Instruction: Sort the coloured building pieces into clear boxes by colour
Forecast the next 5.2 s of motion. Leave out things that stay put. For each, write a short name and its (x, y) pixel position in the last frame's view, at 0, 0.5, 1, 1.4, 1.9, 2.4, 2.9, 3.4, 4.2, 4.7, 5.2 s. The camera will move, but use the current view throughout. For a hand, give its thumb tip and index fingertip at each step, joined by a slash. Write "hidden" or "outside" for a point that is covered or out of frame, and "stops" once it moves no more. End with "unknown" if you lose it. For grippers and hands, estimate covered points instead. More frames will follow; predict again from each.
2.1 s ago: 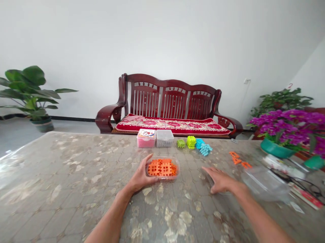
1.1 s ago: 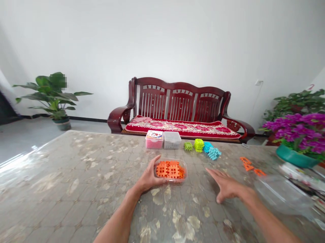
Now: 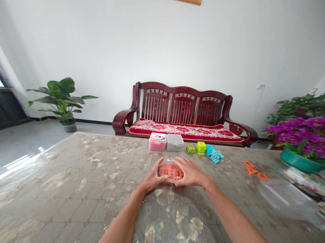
clear box of orange pieces: (171, 172) (171, 174) (171, 174) (174, 175) (175, 175) (178, 176) (179, 175) (179, 175) (184, 178) (220, 178) (240, 174)
clear plastic lid: (172, 167) (171, 169) (171, 169) (174, 170) (176, 170) (179, 172) (179, 171) (179, 171) (184, 174) (221, 175) (241, 170)
left hand: (169, 176)/(163, 158) (164, 173)/(165, 158) (161, 174)/(166, 161) (162, 174)/(164, 160) (162, 165)/(165, 157) (173, 169)/(174, 160) (173, 169)/(174, 160) (173, 168)/(175, 161) (174, 168)/(173, 165) (177, 179)/(179, 173) (178, 181)/(181, 181)
right hand: (176, 187)/(172, 161) (171, 178)/(170, 162) (173, 175)/(171, 162) (178, 170)/(177, 156) (186, 167)/(185, 160) (186, 162)/(183, 167) (185, 164)/(181, 165) (188, 166)/(183, 166) (193, 172)/(190, 163) (200, 183)/(195, 171) (227, 178)/(219, 168)

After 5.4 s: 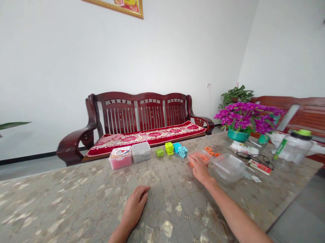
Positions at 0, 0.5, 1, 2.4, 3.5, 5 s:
clear plastic box: (228, 167) (229, 167) (171, 176) (149, 181) (150, 180) (153, 186)
second clear plastic lid: (231, 171) (231, 171) (231, 171) (231, 171) (231, 171) (199, 187)
left hand: (146, 194)/(151, 191) (147, 195)/(152, 193) (158, 209)/(153, 181) (145, 200)/(153, 184) (150, 198)/(153, 181) (143, 187)/(140, 190)
right hand: (196, 166)/(188, 159) (224, 167)/(220, 165) (168, 193)/(164, 194) (145, 203)/(146, 200) (150, 189)/(149, 196) (201, 174)/(196, 174)

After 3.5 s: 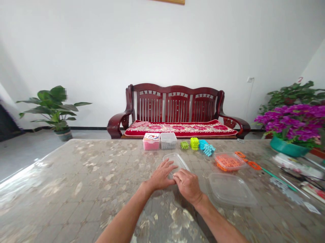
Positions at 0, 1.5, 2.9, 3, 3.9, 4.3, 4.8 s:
clear plastic box: (176, 167) (178, 172) (169, 165) (170, 166) (170, 164) (170, 165) (155, 165)
second clear plastic lid: (232, 190) (226, 189) (243, 190) (243, 186) stops
stack of green gear pieces: (184, 145) (184, 145) (184, 145) (184, 145) (182, 147) (183, 152) (176, 163)
left hand: (174, 182)/(178, 168) (170, 171)/(166, 172) (165, 177)/(162, 155) (166, 177)/(163, 156) (163, 171)/(161, 165) (163, 173)/(161, 169) (151, 172)/(146, 175)
right hand: (176, 174)/(175, 179) (232, 176)/(226, 175) (228, 169)/(223, 165) (210, 157)/(203, 149) (186, 152)/(182, 147) (184, 159)/(181, 151) (180, 169)/(176, 160)

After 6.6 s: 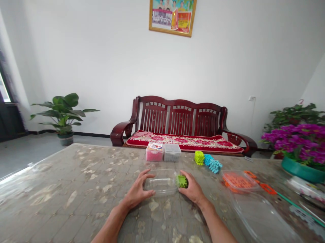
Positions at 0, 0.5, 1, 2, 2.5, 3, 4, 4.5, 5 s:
green gear with square hole: hidden (182, 178) (185, 175) (155, 184) stops
green square toothed piece: hidden hidden hidden hidden (181, 180) (175, 173) (168, 186) stops
left hand: (154, 191)/(154, 177) (156, 194)/(153, 170) (157, 195)/(153, 169) (158, 198)/(152, 168) (158, 198)/(154, 171) (159, 197)/(154, 171) (159, 196)/(155, 172) (159, 196)/(155, 171) (156, 195)/(154, 171)
right hand: (182, 189)/(180, 172) (183, 183)/(181, 174) (187, 177)/(188, 172) (183, 181)/(179, 171) (186, 186)/(178, 175) (179, 179)/(173, 167) (188, 186)/(179, 178) (189, 185)/(183, 180) (192, 206)/(185, 199)

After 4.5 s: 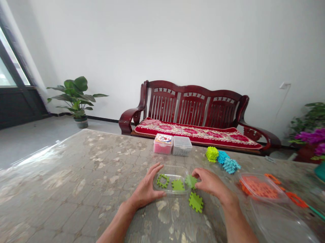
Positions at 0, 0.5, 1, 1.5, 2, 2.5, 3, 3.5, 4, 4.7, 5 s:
green square toothed piece: (196, 202) (195, 198) (188, 178) (178, 183) stops
solid green round gear: (191, 181) (190, 181) (190, 181) (190, 181) (190, 180) (184, 169) (164, 180) stops
green gear with square hole: hidden hidden hidden hidden hidden (191, 183) (192, 181) (193, 179) (187, 169) (165, 184) (165, 184)
right hand: (200, 185)/(193, 179) (203, 209)/(195, 199) (194, 185)/(190, 174) (192, 175)/(186, 170) (196, 188)/(189, 175) (190, 176)/(184, 163) (176, 172)/(172, 168) (192, 188)/(188, 173) (191, 177)/(187, 159) (209, 156)/(206, 141) (215, 159)/(206, 141)

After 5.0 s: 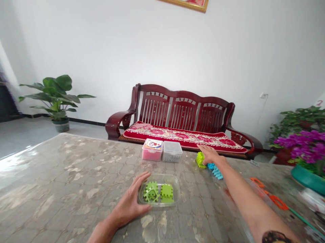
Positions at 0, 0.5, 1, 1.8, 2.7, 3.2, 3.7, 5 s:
stack of lime gear pieces: (201, 159) (201, 160) (194, 174) (191, 193) (191, 193) (192, 194) (191, 193) (191, 197)
lime gear with square hole: hidden hidden hidden (192, 187) (169, 192) stops
solid lime round gear: hidden hidden hidden hidden hidden (192, 190) (191, 189) (151, 194)
right hand: (206, 165)/(197, 146) (206, 163)/(197, 149) (200, 182)/(189, 163) (200, 196)/(189, 177) (175, 197)/(167, 181) (194, 188)/(185, 177) (201, 194)/(188, 181) (178, 177)/(173, 169)

